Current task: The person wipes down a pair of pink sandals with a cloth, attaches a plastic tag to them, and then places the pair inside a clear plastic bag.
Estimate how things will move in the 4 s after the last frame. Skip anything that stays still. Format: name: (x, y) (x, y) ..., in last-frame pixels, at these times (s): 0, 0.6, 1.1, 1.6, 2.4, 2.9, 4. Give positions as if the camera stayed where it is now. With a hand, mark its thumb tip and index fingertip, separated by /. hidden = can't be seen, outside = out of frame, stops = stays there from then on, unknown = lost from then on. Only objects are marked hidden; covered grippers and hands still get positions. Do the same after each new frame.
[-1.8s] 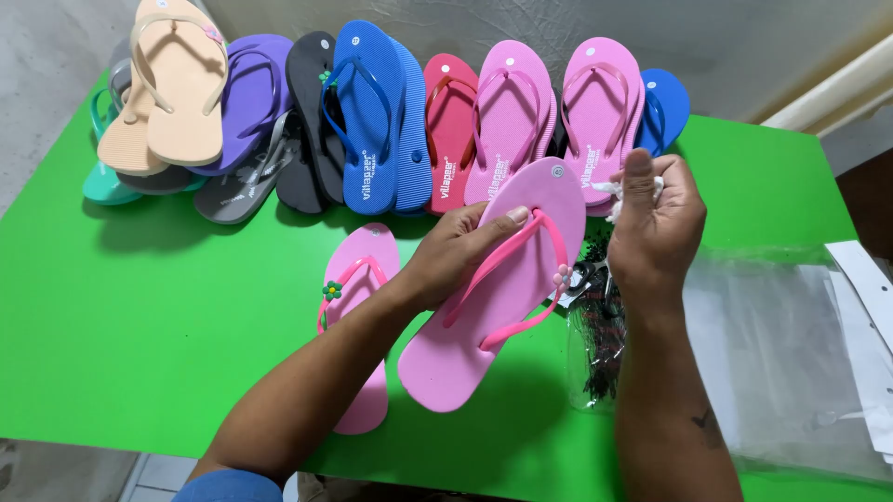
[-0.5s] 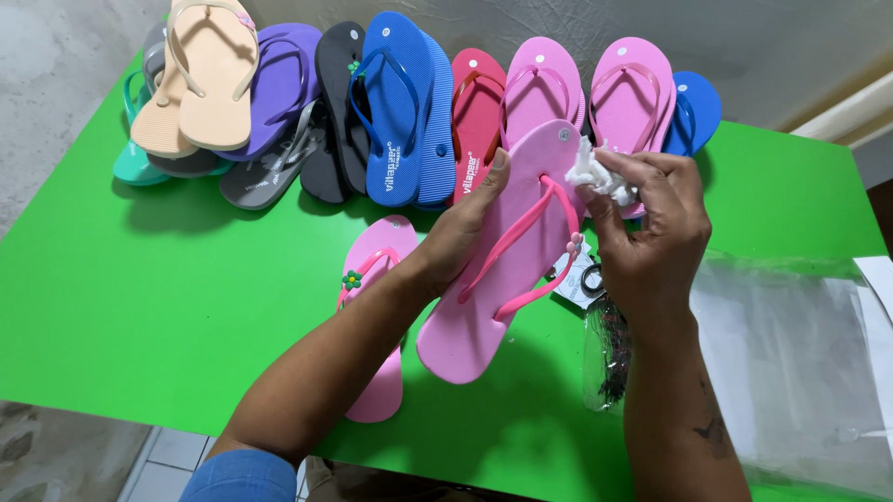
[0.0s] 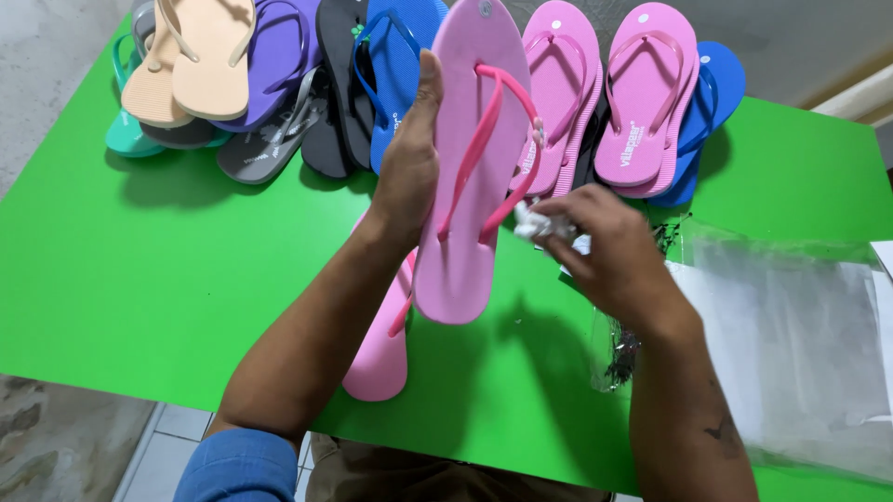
pink sandal with pale pink flower: (472, 160) (503, 196) (500, 268) (457, 276) (462, 274) (498, 293) (563, 372)
pink sandal with green flower: (388, 310) (388, 310) (388, 310) (388, 310) (388, 310) (388, 310) (486, 307)
crumpled white cloth: (541, 223) (554, 296) (551, 434) (482, 329) (504, 385) (557, 319) (581, 280)
left hand: (430, 66)/(508, 103) (491, 107)/(517, 80) (455, 182)/(518, 179) (432, 184)/(481, 194) (418, 185)/(501, 196) (472, 211)/(509, 229) (529, 273)/(507, 249)
right hand: (542, 246)/(534, 214) (559, 312)/(548, 290) (568, 459)/(539, 434) (483, 341)/(473, 326) (510, 399)/(492, 391) (522, 297)/(536, 319) (558, 242)/(549, 241)

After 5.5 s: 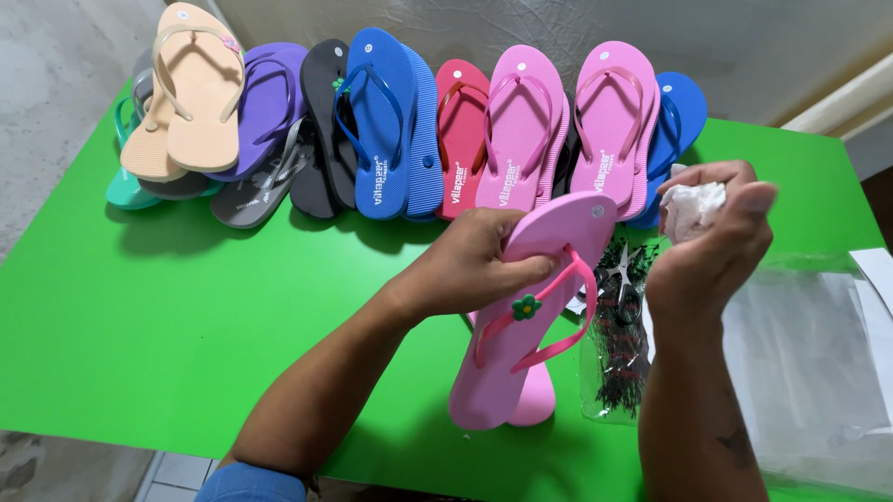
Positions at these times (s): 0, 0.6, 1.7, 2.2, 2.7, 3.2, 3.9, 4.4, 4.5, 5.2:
pink sandal with green flower: (530, 312) (529, 287) (469, 224) (512, 235) (491, 249) (472, 234) (486, 242) (503, 251) (516, 262) (510, 259)
crumpled white cloth: (691, 208) (602, 251) (531, 244) (558, 234) (510, 266) (506, 264) (535, 259) (597, 219) (603, 226) (595, 238)
left hand: (547, 270)/(540, 270) (568, 187)/(593, 192) (437, 140)/(448, 124) (499, 193)/(509, 130) (465, 150)/(508, 181) (445, 147)/(486, 151) (441, 129)/(491, 142) (468, 156)/(524, 166) (483, 164)/(540, 173) (488, 167)/(534, 175)
right hand: (770, 193)/(666, 194) (621, 190)/(601, 259) (504, 238)/(520, 215) (574, 218)/(554, 201) (522, 246)/(493, 234) (490, 265)/(485, 241) (546, 246)/(524, 267) (623, 209)/(618, 200) (627, 206)/(603, 207) (625, 217)/(592, 251)

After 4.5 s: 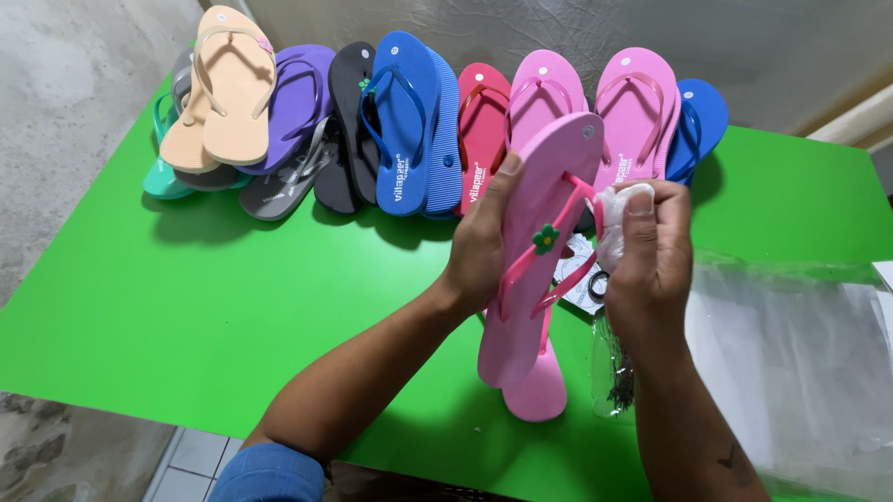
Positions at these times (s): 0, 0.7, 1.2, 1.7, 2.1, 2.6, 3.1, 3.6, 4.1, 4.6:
pink sandal with green flower: (533, 251) (527, 248) (472, 197) (527, 251) (534, 270) (531, 266) (523, 255) (518, 246) (497, 214) (477, 206)
crumpled white cloth: (618, 222) (610, 235) (518, 267) (613, 205) (607, 203) (649, 189) (588, 224) (584, 271) (510, 271) (496, 339)
left hand: (504, 159)/(558, 169) (509, 162)/(552, 171) (414, 110)/(479, 108) (542, 175)/(536, 245) (565, 190)/(518, 243) (544, 170)/(559, 246) (514, 145)/(563, 190) (502, 132)/(546, 173) (444, 121)/(498, 112) (412, 120)/(471, 118)
right hand: (642, 202)/(619, 203) (640, 215)/(607, 248) (511, 293)/(529, 259) (613, 217)/(632, 203) (592, 213)/(610, 201) (633, 191)/(658, 185) (575, 231)/(590, 212) (578, 289)/(578, 269) (509, 293)/(506, 269) (502, 355)/(490, 338)

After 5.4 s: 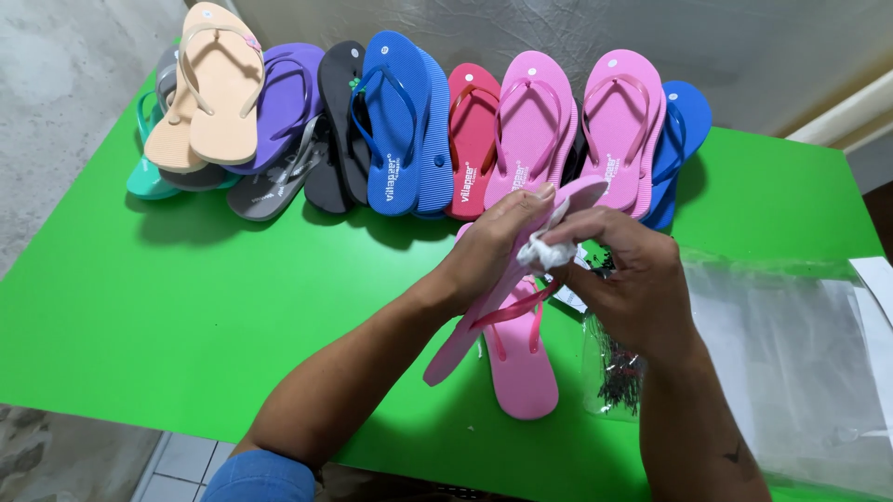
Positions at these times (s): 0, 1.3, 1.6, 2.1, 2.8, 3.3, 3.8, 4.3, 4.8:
pink sandal with pale pink flower: (515, 335) (515, 335) (515, 335) (515, 335) (515, 335) (515, 335) (496, 336) (476, 340) (482, 331)
pink sandal with green flower: (505, 283) (503, 241) (462, 201) (380, 182) (426, 219) (417, 299) (412, 343) stops
crumpled white cloth: (546, 250) (514, 260) (484, 332) (462, 319) (448, 466) (532, 327) (545, 319) (559, 311) (559, 311)
left hand: (543, 196)/(564, 191) (467, 135)/(499, 131) (414, 120)/(475, 139) (305, 98)/(360, 76) (383, 130)/(443, 115) (409, 233)/(419, 236) (398, 281)/(394, 273) (394, 284)/(381, 265) (395, 283)/(384, 254)
right hand: (542, 259)/(545, 242) (507, 274)/(519, 254) (501, 352)/(490, 330) (488, 332)/(471, 311) (475, 469)/(458, 474) (550, 353)/(543, 326) (522, 308)/(538, 306) (506, 316)/(515, 312) (507, 317)/(521, 308)

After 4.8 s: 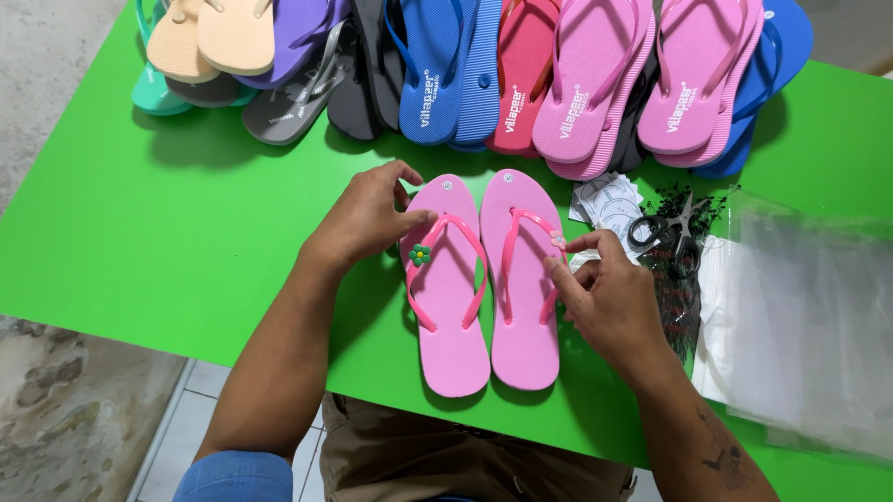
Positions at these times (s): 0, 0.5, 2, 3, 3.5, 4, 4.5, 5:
thin black plastic tag fastener: hidden hidden hidden (702, 185) (775, 151) (731, 171) (878, 122) (588, 201)
left hand: (427, 220)/(416, 188) (455, 322)/(481, 190) (426, 128)/(415, 145) (419, 127)/(423, 165) (422, 133)/(421, 170) (425, 135)/(422, 173) (424, 135)/(421, 175) (498, 197)/(476, 170)
right hand: (551, 263)/(566, 255) (505, 340)/(515, 270) (744, 174)/(746, 182) (725, 174)/(721, 172) (786, 128)/(798, 138) (741, 152)/(747, 158) outside (580, 195)/(615, 132)

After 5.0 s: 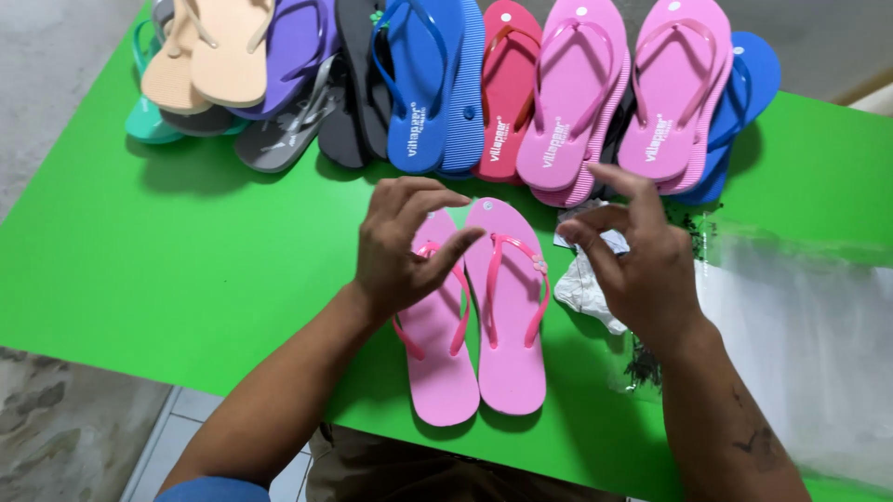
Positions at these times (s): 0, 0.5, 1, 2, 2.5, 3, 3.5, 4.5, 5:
thin black plastic tag fastener: (569, 234) (509, 254) (507, 277) (503, 279) (508, 264) stops
left hand: (481, 230)/(461, 204) (489, 253)/(481, 242) (459, 290)/(463, 270) (476, 267)/(468, 269) (503, 269)/(502, 264) (502, 257)/(507, 256) (502, 255)/(506, 247) stops
right hand: (562, 228)/(593, 169) (523, 264)/(524, 220) (533, 290)/(535, 284) (532, 281)/(536, 280) (517, 272)/(516, 258) (520, 266)/(525, 259) (518, 263)/(522, 260) (518, 268)/(520, 267) (513, 269)/(517, 267)

